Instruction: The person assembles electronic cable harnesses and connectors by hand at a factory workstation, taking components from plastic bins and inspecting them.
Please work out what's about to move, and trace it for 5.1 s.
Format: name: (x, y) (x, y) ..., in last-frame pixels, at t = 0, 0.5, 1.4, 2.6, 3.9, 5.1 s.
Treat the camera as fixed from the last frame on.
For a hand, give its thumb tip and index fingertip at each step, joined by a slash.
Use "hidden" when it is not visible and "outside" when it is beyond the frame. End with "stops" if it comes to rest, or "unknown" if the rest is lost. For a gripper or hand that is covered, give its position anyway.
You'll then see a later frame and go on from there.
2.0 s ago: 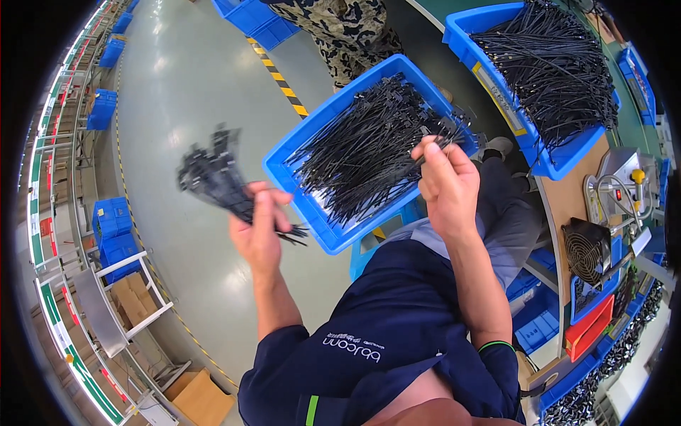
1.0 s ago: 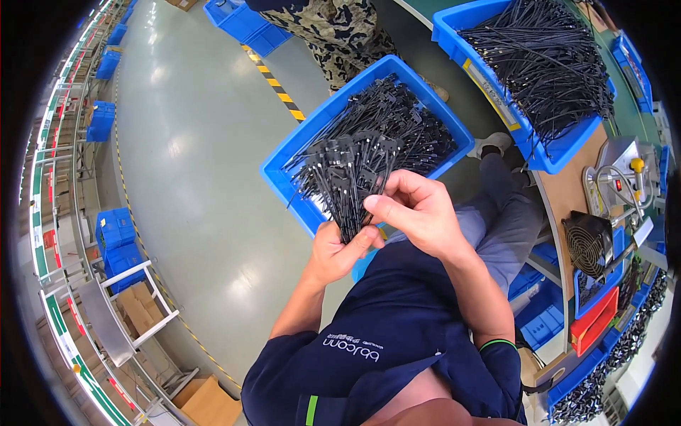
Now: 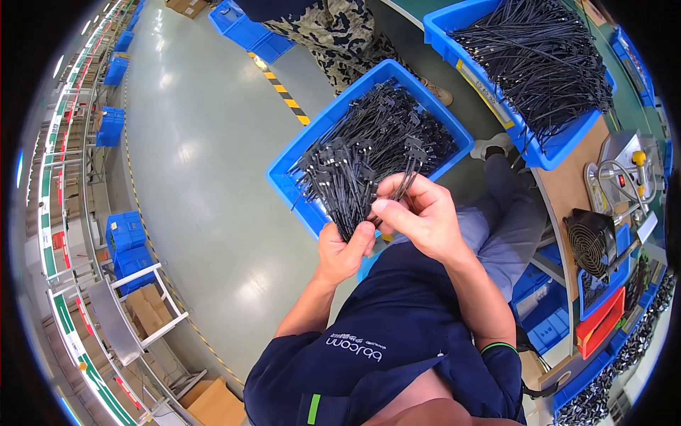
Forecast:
bundle of black cables with connectors: (346, 194) (347, 194) (328, 190) (318, 184) (377, 189) (361, 188)
single black cable with connector: hidden hidden hidden hidden (416, 181) (471, 188)
left hand: (361, 223)/(373, 209) (359, 224)/(372, 214) (347, 212)/(352, 203) (346, 212)/(353, 204) (387, 227)/(392, 217) (376, 221)/(386, 211)
right hand: (381, 202)/(378, 201) (374, 210)/(375, 187) (377, 203)/(378, 169) (357, 203)/(356, 201) (403, 207)/(403, 207) (521, 177)/(516, 164)

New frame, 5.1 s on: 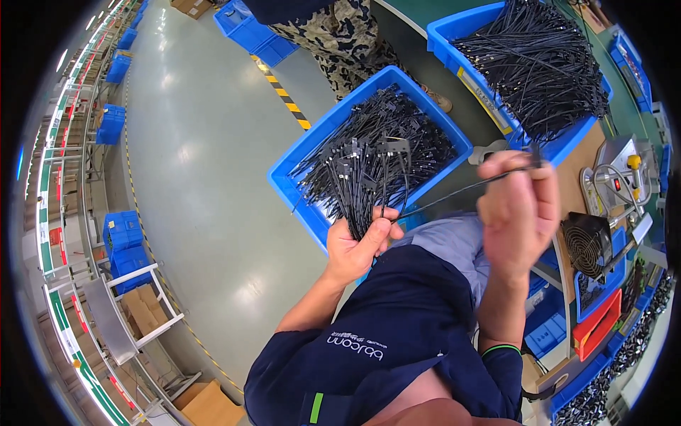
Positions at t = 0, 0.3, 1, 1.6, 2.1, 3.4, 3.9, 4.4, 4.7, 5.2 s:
bundle of black cables with connectors: (362, 190) (343, 186) (366, 187) (310, 181) (313, 181) (338, 187) (345, 186) (314, 184) (267, 178) (274, 164)
few black cables with connectors: hidden hidden hidden hidden hidden (385, 189) (382, 188) (386, 180) (370, 167) (372, 160)
left hand: (376, 222)/(386, 212) (362, 216)/(371, 210) (382, 222)/(389, 212) (337, 205)/(336, 196) (333, 208)/(337, 193) (356, 223)/(357, 198) (357, 222)/(364, 200) (319, 196)/(334, 186) (281, 186)/(296, 180) (282, 179)/(300, 175)

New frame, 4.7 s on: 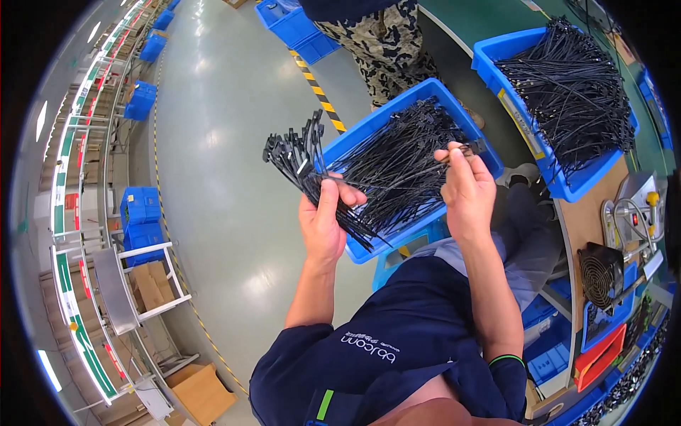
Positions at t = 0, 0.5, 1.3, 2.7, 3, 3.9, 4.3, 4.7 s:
bundle of black cables with connectors: (309, 173) (318, 160) (383, 166) (410, 192) (407, 194) (396, 199) stops
left hand: (322, 183)/(337, 179) (324, 176)/(343, 175) (394, 200)/(401, 191) (413, 231)/(423, 227) (414, 220)/(425, 209) (421, 226)/(421, 213) (422, 225)/(418, 217) (421, 227)/(415, 217)
right hand: (456, 153)/(447, 147) (435, 153)/(432, 152) (428, 194)/(426, 171) (431, 212)/(428, 214) (438, 213)/(433, 217) (448, 216)/(434, 208) (445, 214)/(439, 207) (449, 214)/(446, 209)

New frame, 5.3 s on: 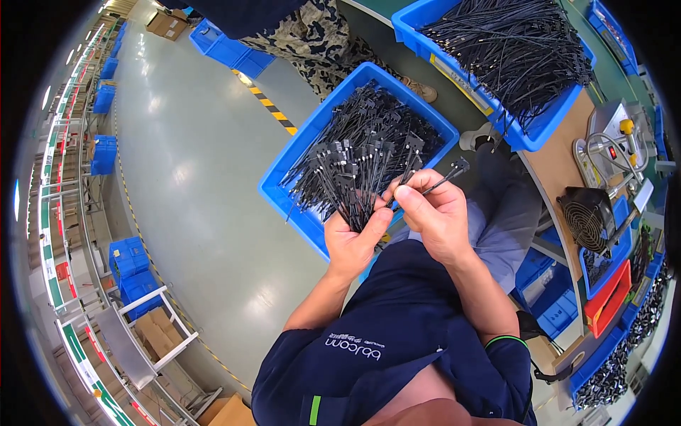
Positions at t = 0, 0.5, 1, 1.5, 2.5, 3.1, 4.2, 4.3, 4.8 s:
bundle of black cables with connectors: (354, 186) (354, 187) (346, 186) (359, 192) (370, 194) (372, 192) (377, 191) (381, 190) (374, 190)
left hand: (380, 215)/(375, 209) (382, 214)/(377, 207) (371, 207)/(368, 198) (389, 221)/(386, 207) (394, 224)/(386, 201) (395, 226)/(391, 201) (386, 215)/(392, 203) (389, 214)/(394, 203) (372, 221)/(390, 204)
right hand: (398, 195)/(395, 193) (409, 185)/(391, 180) (405, 190)/(394, 182) (400, 203)/(396, 195) (404, 199)/(397, 195) (398, 198)/(392, 195) stops

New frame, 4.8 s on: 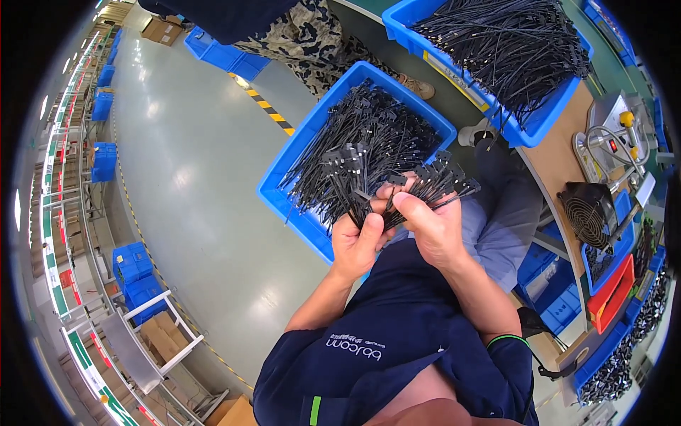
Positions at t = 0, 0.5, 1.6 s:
left hand: (368, 223)/(387, 205) (383, 226)/(389, 228) (380, 222)/(387, 211)
right hand: (394, 202)/(399, 194) (383, 209)/(380, 206) (389, 203)/(385, 199)

